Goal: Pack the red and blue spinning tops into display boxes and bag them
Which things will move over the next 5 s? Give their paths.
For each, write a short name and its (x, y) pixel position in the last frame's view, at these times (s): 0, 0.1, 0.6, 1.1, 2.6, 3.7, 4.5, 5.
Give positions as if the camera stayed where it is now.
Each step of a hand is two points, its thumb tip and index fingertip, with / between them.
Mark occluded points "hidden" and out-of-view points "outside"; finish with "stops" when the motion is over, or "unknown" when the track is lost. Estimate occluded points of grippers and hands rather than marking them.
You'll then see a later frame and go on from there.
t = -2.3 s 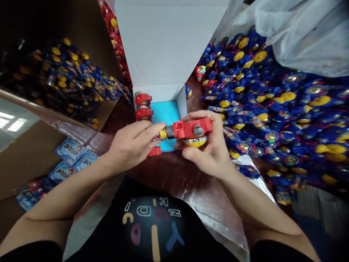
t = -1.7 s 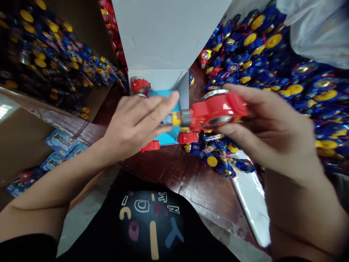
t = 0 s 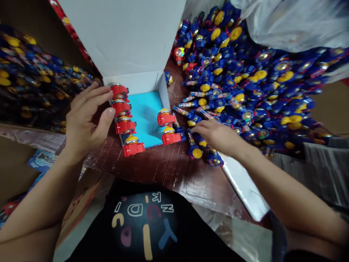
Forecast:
blue spinning top: hidden hidden (188, 118) (179, 77) (137, 90) stops
blue spinning top: hidden hidden hidden hidden (222, 120) (145, 106) stops
blue spinning top: hidden hidden hidden hidden hidden hidden (159, 128) (146, 134)
left hand: (115, 114)/(118, 96) (121, 113)/(124, 97) (121, 101)/(123, 88) (166, 100)/(172, 60) (140, 87)/(143, 81) (149, 109)/(151, 97) (139, 123)/(143, 104) (135, 121)/(143, 106)
right hand: (199, 134)/(190, 132) (189, 139)/(180, 136) (181, 136)/(173, 127) (178, 75)/(177, 77) (218, 127)/(221, 113) (170, 118)/(166, 99) (160, 129)/(157, 123) (154, 136)/(143, 129)

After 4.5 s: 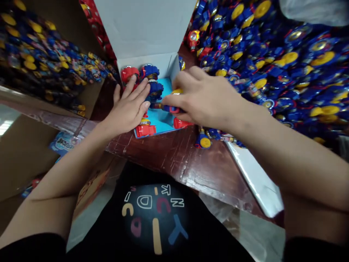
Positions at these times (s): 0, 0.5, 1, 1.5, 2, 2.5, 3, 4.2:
blue spinning top: (172, 104) (157, 114) (173, 101) (242, 92) (231, 116) (195, 145) (169, 102) (159, 104)
left hand: (150, 102)/(154, 84) (147, 97)/(155, 85) (161, 104)/(155, 107) (168, 102)/(167, 105) (173, 116)/(167, 110) (166, 152)/(168, 143) (154, 80)/(156, 72) (182, 112)/(186, 96)
right hand: (172, 108)/(168, 103) (164, 118)/(153, 112) (176, 109)/(169, 98) (230, 103)/(242, 79) (221, 126)/(222, 104) (186, 159)/(185, 141) (163, 113)/(165, 100) (185, 92)/(184, 83)

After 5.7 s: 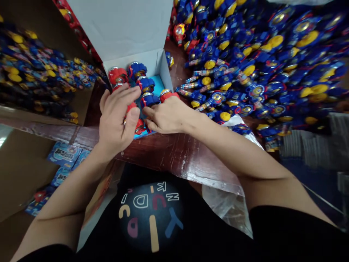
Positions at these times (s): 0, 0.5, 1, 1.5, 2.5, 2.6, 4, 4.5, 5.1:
blue display box with lid: (143, 89) (143, 89) (143, 89) (143, 89) (143, 89) (143, 89) (143, 89) (146, 94) (151, 103)
blue spinning top: hidden (203, 120) outside (161, 66) (163, 82) (163, 82) (163, 82) (162, 84) hidden
blue spinning top: hidden hidden hidden hidden (207, 54) (203, 28) (155, 54) (156, 61) hidden
left hand: (138, 109)/(146, 87) (160, 114)/(168, 94) (178, 9)/outside (148, 49)/(153, 40) (180, 19)/(183, 33) (193, 34)/(196, 37) (169, 99)/(169, 93) (104, 124)/(114, 103) (124, 120)/(116, 119)
right hand: (143, 119)/(146, 113) (208, 122)/(208, 115) (240, 2)/outside (160, 72)/(155, 56) (214, 71)/(210, 54) (205, 63)/(207, 24) (182, 88)/(175, 72) (196, 102)/(184, 90) (195, 107)/(185, 113)

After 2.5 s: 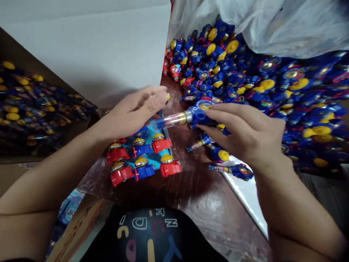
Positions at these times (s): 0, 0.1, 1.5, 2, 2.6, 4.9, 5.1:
blue display box with lid: (139, 137) (139, 137) (139, 137) (137, 140) (137, 165) (130, 170) (130, 170)
blue spinning top: (196, 114) (187, 104) (145, 110) (148, 111) hidden hidden hidden
left hand: (164, 97)/(171, 98) (176, 112)/(183, 105) (159, 152)/(160, 143) (89, 176)/(106, 146) (106, 183)/(102, 170) unknown
right hand: (205, 128)/(200, 113) (193, 129)/(192, 100) (171, 145)/(165, 126) (189, 151)/(178, 132) (178, 190)/(174, 174) unknown

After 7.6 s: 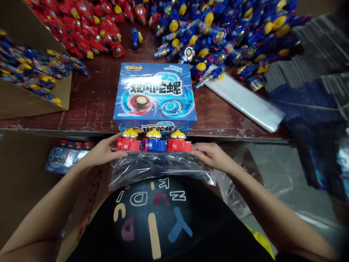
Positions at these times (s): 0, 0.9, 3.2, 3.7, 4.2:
blue display box with lid: (155, 102) (155, 102) hidden hidden outside
clear plastic bag: (161, 166) (163, 165) hidden hidden outside
right hand: (190, 153)/(182, 150) (194, 156)/(190, 157) unknown

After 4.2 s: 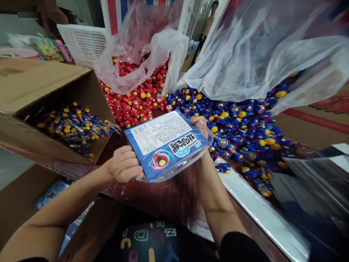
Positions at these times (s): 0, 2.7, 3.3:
blue display box with lid: (166, 144) (152, 156) (150, 151)
clear plastic bag: (173, 148) (160, 147) (153, 141)
left hand: (142, 166)/(134, 159) (138, 156)/(145, 155) (149, 116)/(144, 118)
right hand: (197, 118)/(191, 122) (186, 148)/(180, 135) (180, 120)/(173, 128)

